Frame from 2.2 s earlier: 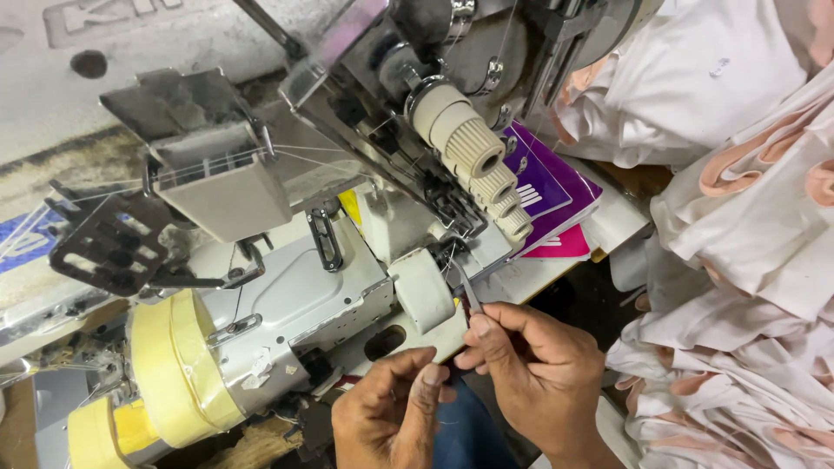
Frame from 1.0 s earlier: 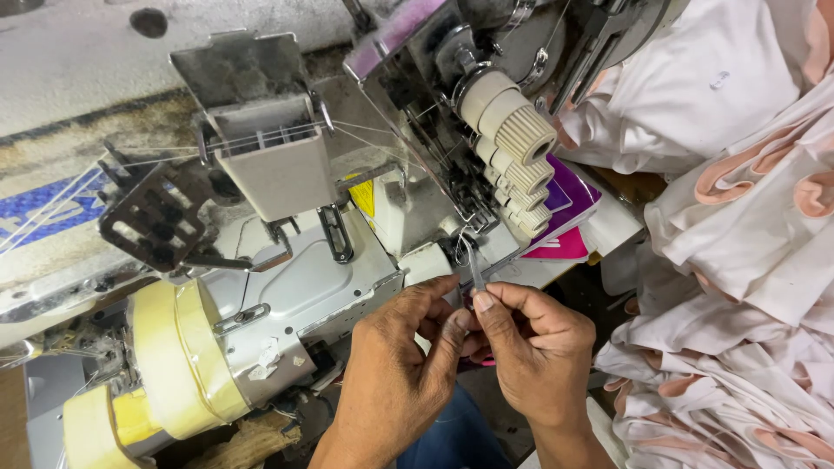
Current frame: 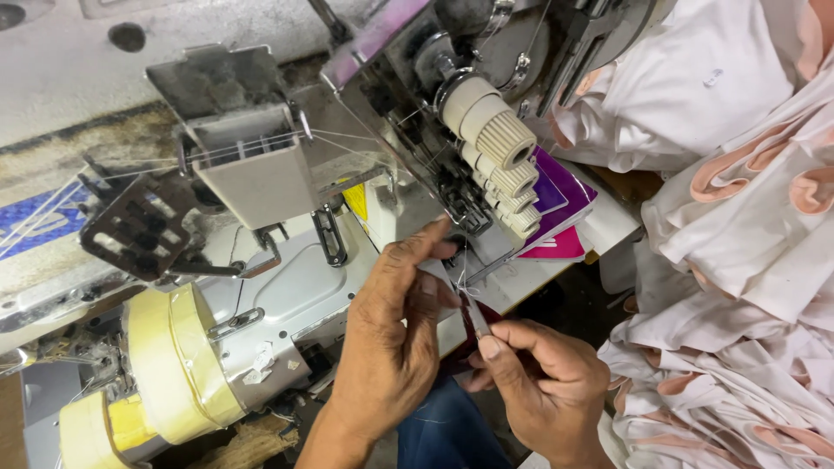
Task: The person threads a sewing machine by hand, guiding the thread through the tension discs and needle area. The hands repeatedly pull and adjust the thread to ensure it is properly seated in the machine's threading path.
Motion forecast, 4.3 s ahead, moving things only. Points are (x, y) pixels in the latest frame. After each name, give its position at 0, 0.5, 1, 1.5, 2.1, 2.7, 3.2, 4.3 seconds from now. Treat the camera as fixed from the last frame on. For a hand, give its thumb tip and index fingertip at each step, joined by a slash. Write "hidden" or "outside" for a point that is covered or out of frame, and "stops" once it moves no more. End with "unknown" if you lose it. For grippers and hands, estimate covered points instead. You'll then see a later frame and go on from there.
metal tweezers: (478, 320) (486, 302) (470, 279) (471, 279) (474, 269) (474, 280) (478, 286) (492, 263)
white sewing thread: (463, 271) (468, 264) (455, 236) (457, 236) (462, 232) (460, 240) (465, 233) (463, 227)
left hand: (430, 285)/(445, 225) (459, 296)/(471, 263) (458, 290)/(460, 265) (461, 291)/(460, 263) (458, 284)/(447, 235) (460, 276)/(454, 241) (463, 240)/(466, 237) (466, 244)/(461, 234)
right hand: (486, 342)/(485, 333) (493, 321)/(484, 321) (476, 300)/(469, 294) (478, 299)/(473, 294) (479, 289)/(476, 278) (483, 297)/(474, 289) (485, 308)/(479, 303) (500, 285)/(496, 280)

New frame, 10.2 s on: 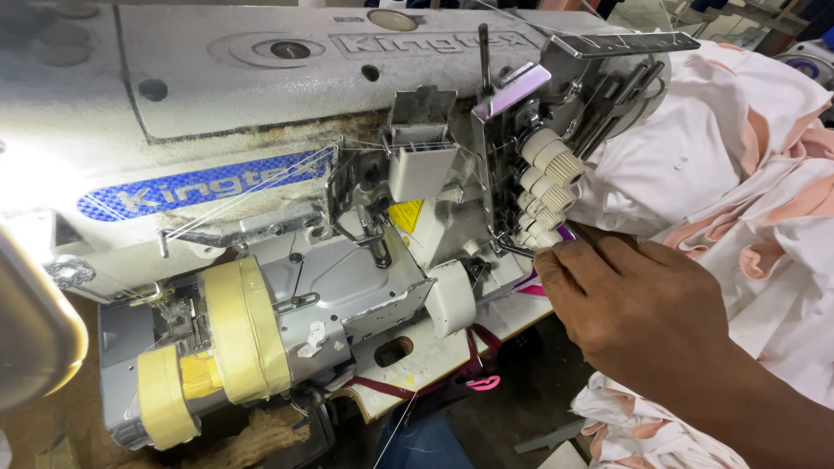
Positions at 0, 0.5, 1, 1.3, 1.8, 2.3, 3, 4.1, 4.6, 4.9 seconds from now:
metal tweezers: (580, 234) (574, 229) (512, 342) (474, 412) hidden hidden (503, 361) (513, 387) (536, 376) (519, 430)
white sewing thread: hidden hidden (407, 416) (486, 350) (488, 356) (483, 360) (476, 337) (490, 325) (506, 315) (498, 320)
right hand: (543, 252)/(554, 256) (542, 240)/(561, 269) (574, 266)/(564, 279) (508, 388)/(508, 407) (512, 462)/outside outside (475, 376)/(460, 387) (505, 382)/(499, 363) (517, 366)/(516, 350) (516, 398)/(516, 381)

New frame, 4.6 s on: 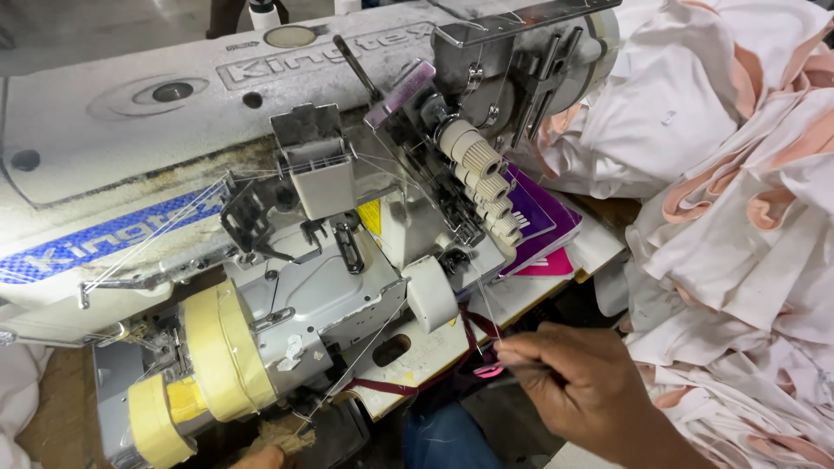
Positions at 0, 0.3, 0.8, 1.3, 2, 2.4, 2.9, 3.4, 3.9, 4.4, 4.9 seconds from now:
metal tweezers: (521, 369) (510, 424) (537, 414) (556, 316) (497, 334) (512, 306) (508, 347) (598, 305) (514, 328) (523, 301) (523, 347)
white sewing thread: (486, 310) (480, 315) (490, 308) (492, 304) (468, 277) (468, 291) (465, 308) (502, 303) (470, 305) (480, 299) (490, 310)
right hand: (502, 360)/(498, 345) (505, 392)/(503, 375) (518, 401)/(513, 394) (530, 317)/(525, 304) (506, 307)/(497, 307) (485, 308)/(481, 302) (480, 341)/(476, 341) (560, 290)/(553, 293) (492, 344)/(487, 336) (508, 295)/(506, 292) (502, 338)/(494, 331)

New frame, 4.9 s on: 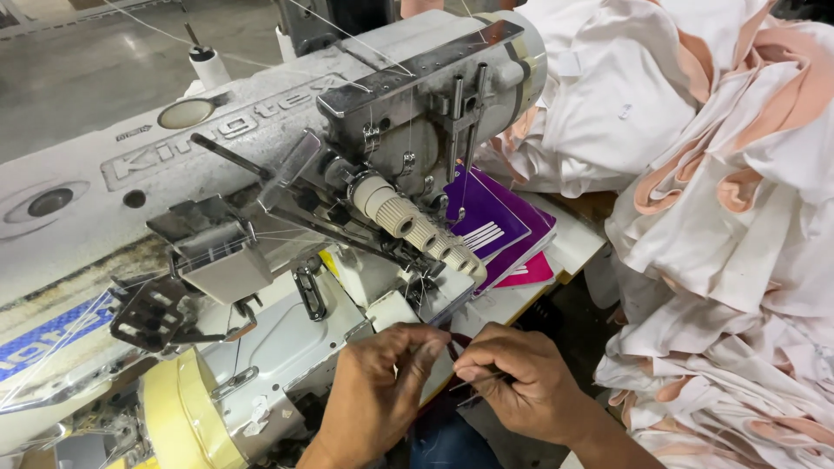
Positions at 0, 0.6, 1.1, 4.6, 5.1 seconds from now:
metal tweezers: (485, 378) (478, 327) (486, 375) (480, 389) (497, 334)
white sewing thread: (450, 341) (444, 325) (432, 333) outside (444, 428)
small white hinged machine cover: (392, 313) (392, 313) (392, 313) (409, 382) (418, 393)
left hand: (437, 346)/(450, 338) (442, 353)/(447, 361) (432, 346)/(441, 354) unknown
right hand: (462, 371)/(456, 363) (455, 330)/(454, 327) (454, 373)/(455, 377) (449, 381)/(434, 368) (460, 347)/(458, 329)

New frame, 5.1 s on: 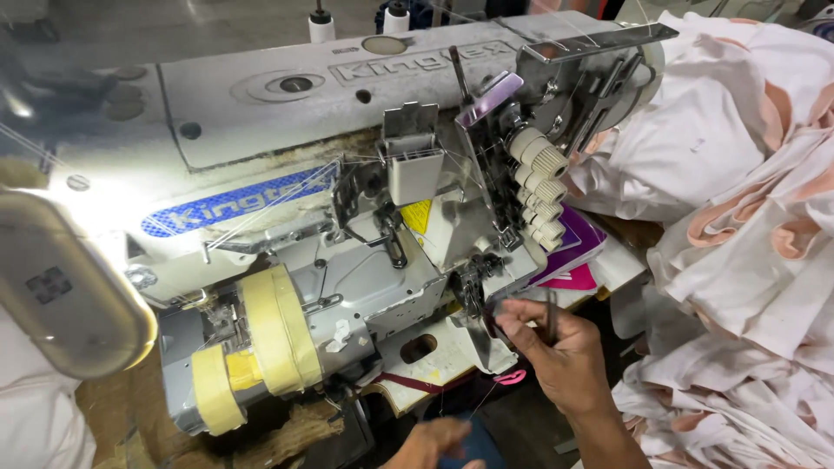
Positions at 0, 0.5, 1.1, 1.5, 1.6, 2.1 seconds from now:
metal tweezers: (550, 319) (572, 363) hidden hidden hidden (523, 370)
white sewing thread: (485, 396) (521, 329) (510, 351) (506, 345) (495, 359) (471, 372)
left hand: (493, 448)/(471, 396) (481, 442)/outside (453, 466)/(437, 460) outside/(523, 389) (515, 443)/(503, 420) (451, 427)/(443, 411)
right hand: (514, 324)/(510, 310) (538, 390)/(523, 386) (540, 411)/(536, 375) outside/(507, 447) outside/(519, 453) (472, 392)/(475, 383)

